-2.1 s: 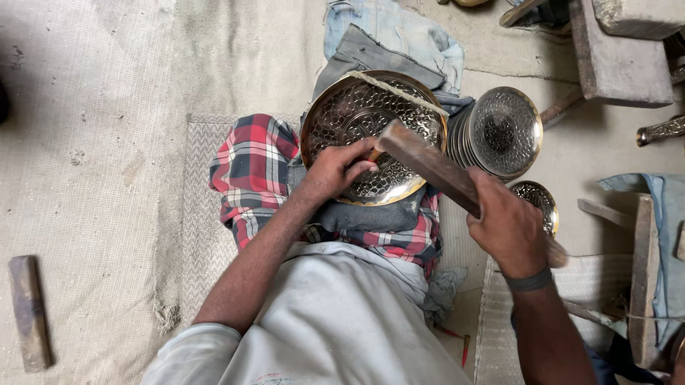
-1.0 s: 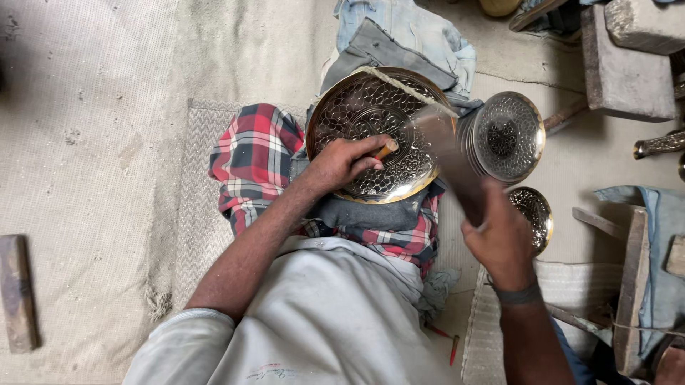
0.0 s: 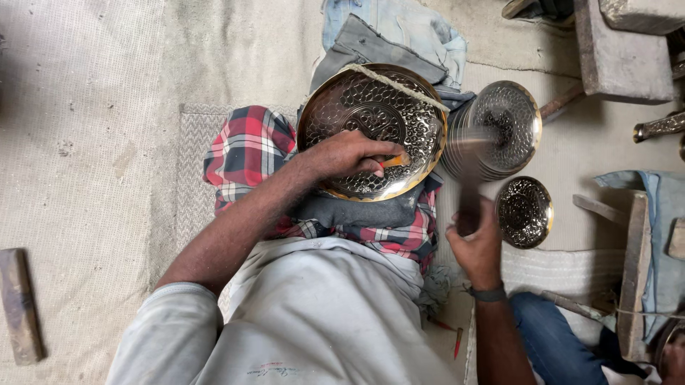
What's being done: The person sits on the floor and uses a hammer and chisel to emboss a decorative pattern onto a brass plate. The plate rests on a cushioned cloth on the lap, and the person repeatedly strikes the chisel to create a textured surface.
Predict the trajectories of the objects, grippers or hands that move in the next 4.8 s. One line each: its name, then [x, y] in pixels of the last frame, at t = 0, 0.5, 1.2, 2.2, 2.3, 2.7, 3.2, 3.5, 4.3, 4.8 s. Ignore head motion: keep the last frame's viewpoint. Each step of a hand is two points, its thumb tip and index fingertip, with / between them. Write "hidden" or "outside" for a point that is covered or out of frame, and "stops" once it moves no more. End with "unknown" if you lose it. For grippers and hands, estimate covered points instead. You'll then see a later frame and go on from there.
wooden bar mallet: [470, 198] [462, 205] [455, 204] [457, 205] [474, 199] [457, 198] [457, 168] [460, 168] [448, 180] [460, 179]
orange-handled chisel: [391, 161] [392, 164] [392, 167] [392, 165] [388, 165] [360, 157] [363, 164] stops
left hand: [386, 176]/[408, 151] [385, 178]/[408, 153] [383, 183]/[404, 156] [381, 179]/[404, 154] [381, 179]/[403, 155] [366, 173]/[363, 143] [366, 176]/[364, 145] stops
right hand: [451, 226]/[473, 195] [450, 234]/[467, 205] [445, 228]/[462, 201] [452, 230]/[467, 200] [448, 226]/[468, 200] [430, 224]/[456, 186] [455, 187]/[455, 145] [461, 190]/[467, 147] [457, 204]/[460, 161] [468, 206]/[473, 163]

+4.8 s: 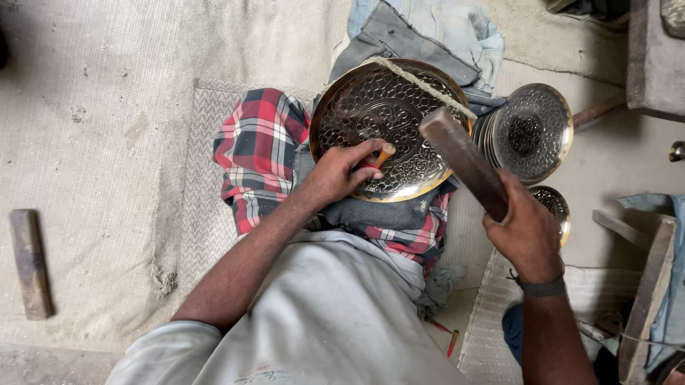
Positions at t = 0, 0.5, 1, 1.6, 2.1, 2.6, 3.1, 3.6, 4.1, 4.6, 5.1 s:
wooden bar mallet: [482, 184] [469, 184] [463, 192] [453, 189] [453, 187] [454, 150] [465, 157] [472, 164] [467, 162] [469, 165] [463, 169]
orange-handled chisel: [381, 157] [382, 161] [382, 162] [377, 161] [343, 164] [345, 162] [347, 163] [349, 164] [350, 166] [351, 163] [350, 159]
left hand: [381, 176]/[385, 141] [380, 178]/[387, 146] [380, 179]/[386, 146] [376, 179]/[384, 147] [356, 175]/[343, 150] [355, 176]/[340, 150] [355, 176]/[341, 149] [357, 176]/[344, 148] [356, 178]/[344, 150] [356, 175]/[345, 147] [355, 172]/[347, 142]
right hand: [487, 214]/[498, 168] [473, 216]/[481, 169] [468, 222]/[474, 177] [458, 218]/[468, 173] [432, 222]/[460, 165] [445, 163]/[440, 120] [455, 169]/[447, 125] [460, 174]/[449, 133] [459, 176]/[449, 127] [460, 181]/[447, 131] [455, 187]/[445, 134]

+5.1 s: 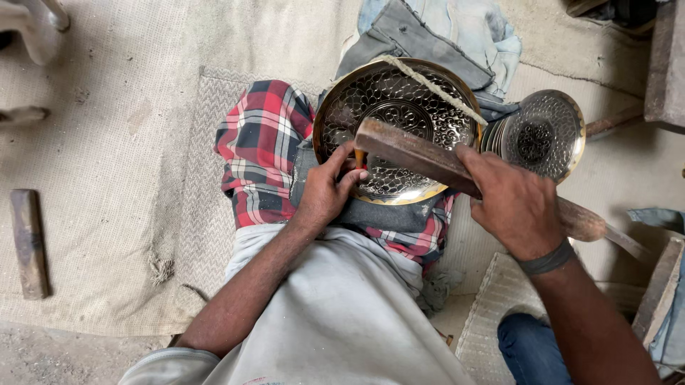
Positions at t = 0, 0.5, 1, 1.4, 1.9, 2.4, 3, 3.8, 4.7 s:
wooden bar mallet: [476, 179] [495, 174] [503, 200] [470, 192] [487, 192] [496, 195] [504, 195] [521, 196] [488, 186]
orange-handled chisel: [360, 159] [358, 131] [405, 147] [405, 150] stops
left hand: [364, 173]/[358, 142] [364, 154]/[362, 120] [397, 164]/[416, 134] [394, 167]/[417, 138] [397, 167]/[422, 139] [395, 166]/[421, 140] [396, 167]/[425, 143] [395, 165]/[418, 138] [397, 170]/[417, 139]
right hand: [467, 196]/[461, 141] [462, 210]/[488, 171] [457, 222]/[493, 192] [467, 225]/[490, 193] [466, 229]/[493, 198] [466, 227]/[494, 195] [469, 224]/[500, 194] [473, 223]/[500, 196] [470, 211]/[499, 180]

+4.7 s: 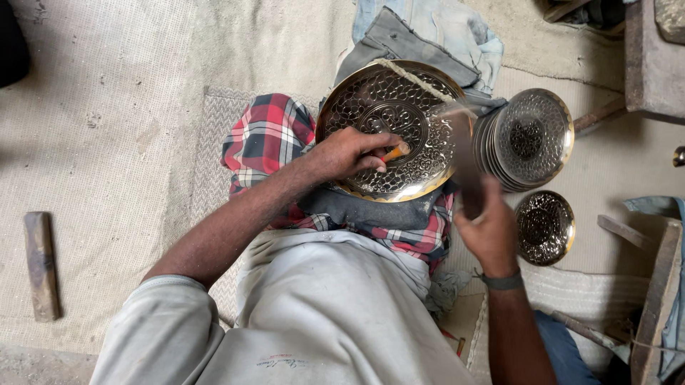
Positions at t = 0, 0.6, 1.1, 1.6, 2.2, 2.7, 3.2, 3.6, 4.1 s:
wooden bar mallet: [470, 180] [505, 177] [489, 180] [451, 196] [491, 186] [469, 191] [463, 203] [451, 199] [481, 199]
left hand: [385, 171]/[400, 141] [384, 173]/[401, 143] [385, 175]/[400, 148] [384, 172]/[403, 146] [384, 173]/[404, 147] [384, 171]/[404, 147] [387, 176]/[406, 150] [388, 178]/[409, 154] [388, 179]/[410, 157]
right hand: [457, 205]/[479, 173] [461, 213]/[483, 180] [456, 214]/[481, 184] [449, 220]/[464, 189] [448, 215]/[474, 190] [450, 217]/[475, 189] [452, 229]/[474, 198] [451, 223]/[470, 196] [458, 230]/[479, 199]

